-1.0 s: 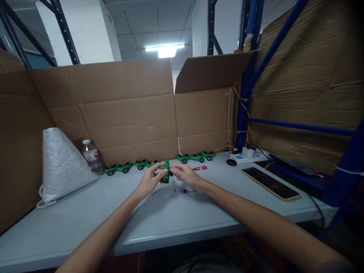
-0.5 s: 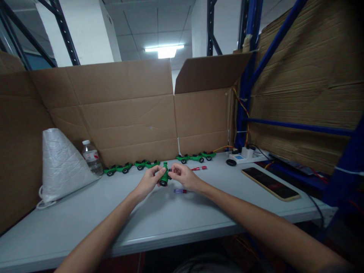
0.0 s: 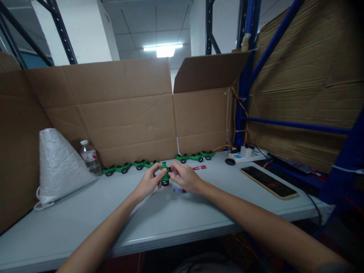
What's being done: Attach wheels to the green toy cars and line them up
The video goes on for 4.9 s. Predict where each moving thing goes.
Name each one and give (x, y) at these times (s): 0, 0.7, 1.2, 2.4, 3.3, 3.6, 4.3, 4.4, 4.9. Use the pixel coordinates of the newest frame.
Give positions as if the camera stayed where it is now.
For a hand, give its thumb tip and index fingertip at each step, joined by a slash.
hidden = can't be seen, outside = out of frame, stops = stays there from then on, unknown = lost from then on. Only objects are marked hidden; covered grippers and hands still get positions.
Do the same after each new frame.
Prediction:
green toy car: (165, 175) (167, 171) (166, 166) (166, 172) (165, 181) (166, 181) (166, 173) stops
left hand: (167, 170)/(167, 171) (168, 174)/(167, 166) (165, 175)/(172, 167) (167, 173)/(166, 164) (166, 173)/(168, 178) (168, 173)/(171, 178) (167, 171)/(168, 166) (167, 171)/(168, 166) (167, 171)/(170, 171)
right hand: (170, 175)/(173, 174) (172, 165)/(176, 174) (171, 164)/(174, 175) (169, 174)/(176, 175) (168, 178)/(173, 175) (170, 177)/(174, 177) (169, 169)/(173, 172) (170, 169)/(174, 171) (171, 176)/(173, 172)

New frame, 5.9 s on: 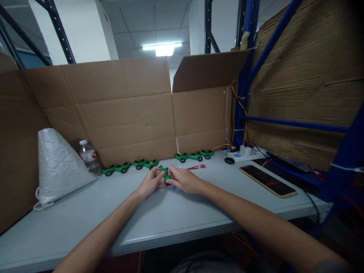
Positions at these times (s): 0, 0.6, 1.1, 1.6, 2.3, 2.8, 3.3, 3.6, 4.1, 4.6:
green toy car: (165, 175) (164, 175) (162, 175) (163, 175) (165, 174) (169, 168) (165, 164) (165, 164) (163, 164) (168, 162)
left hand: (167, 172)/(162, 173) (165, 174)/(161, 173) (162, 173)/(158, 172) (158, 176)/(157, 176) (160, 179)/(164, 170) (161, 179)/(166, 175) (163, 179)/(165, 177) (160, 177)/(162, 173) (155, 173)/(156, 169) (156, 174)/(156, 165)
right hand: (169, 182)/(169, 177) (170, 184)/(169, 179) (170, 185)/(167, 180) (170, 184)/(167, 179) (170, 184)/(168, 181) (172, 180)/(169, 174) (172, 179)/(169, 169) (171, 178)/(168, 168) stops

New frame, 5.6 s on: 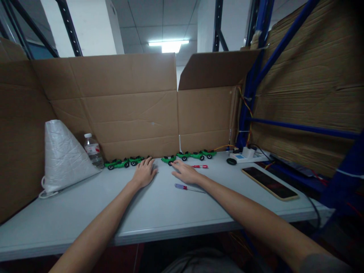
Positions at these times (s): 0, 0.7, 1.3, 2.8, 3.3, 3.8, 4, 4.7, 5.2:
green toy car: (169, 160) (168, 160) (167, 160) (168, 160) (167, 159) (160, 159) stops
green toy car: (188, 155) (188, 155) (188, 155) (188, 155) (188, 155) (188, 155) (188, 155) (187, 155) (175, 166)
left hand: (156, 169)/(155, 160) (154, 170)/(149, 161) (160, 171)/(161, 160) (169, 173)/(168, 161) (168, 169)/(168, 161) (166, 168)/(166, 160) (167, 169)/(165, 160) (166, 170)/(165, 158) (166, 171)/(166, 172)
right hand: (173, 173)/(170, 163) (173, 173)/(170, 164) (173, 173)/(169, 163) (171, 174)/(170, 166) (170, 171)/(170, 168) (172, 171)/(170, 168) (173, 171)/(172, 168) (179, 165)/(180, 158) (174, 164)/(174, 165)

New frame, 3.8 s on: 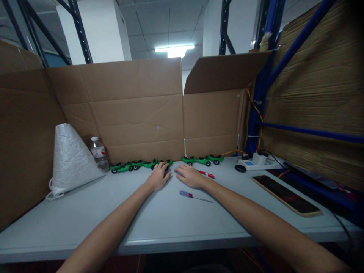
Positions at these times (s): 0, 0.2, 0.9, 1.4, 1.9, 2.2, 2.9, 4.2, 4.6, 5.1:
green toy car: (194, 160) (194, 160) (193, 160) (181, 171) (177, 173) (173, 177) (175, 179) (175, 178) (173, 178) (172, 178)
left hand: (171, 173)/(171, 165) (172, 174)/(170, 164) (171, 175)/(170, 162) (171, 177)/(171, 177) (173, 177)/(171, 172) (173, 177)/(173, 169) (170, 174)/(171, 174) (168, 176)/(170, 173) (167, 176)/(170, 172) (164, 175)/(168, 172)
right hand: (177, 176)/(175, 173) (178, 176)/(177, 173) (184, 170)/(185, 163) (179, 169)/(179, 170) (180, 175)/(179, 172) (178, 177)/(175, 176) (178, 176)/(179, 174) (185, 174)/(181, 174) (183, 176)/(182, 175) (181, 174)/(179, 173)

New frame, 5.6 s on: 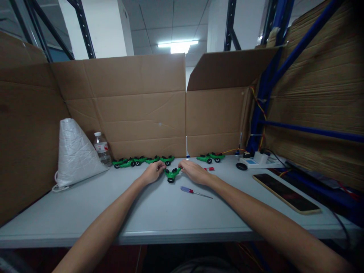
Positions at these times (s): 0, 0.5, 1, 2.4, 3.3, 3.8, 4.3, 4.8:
green toy car: (172, 174) (172, 172) (173, 167) stops

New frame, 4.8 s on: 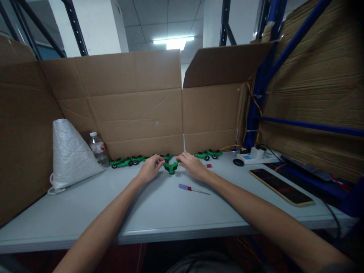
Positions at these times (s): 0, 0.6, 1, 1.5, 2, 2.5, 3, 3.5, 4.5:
left hand: (166, 162)/(164, 163) (172, 173)/(167, 163) stops

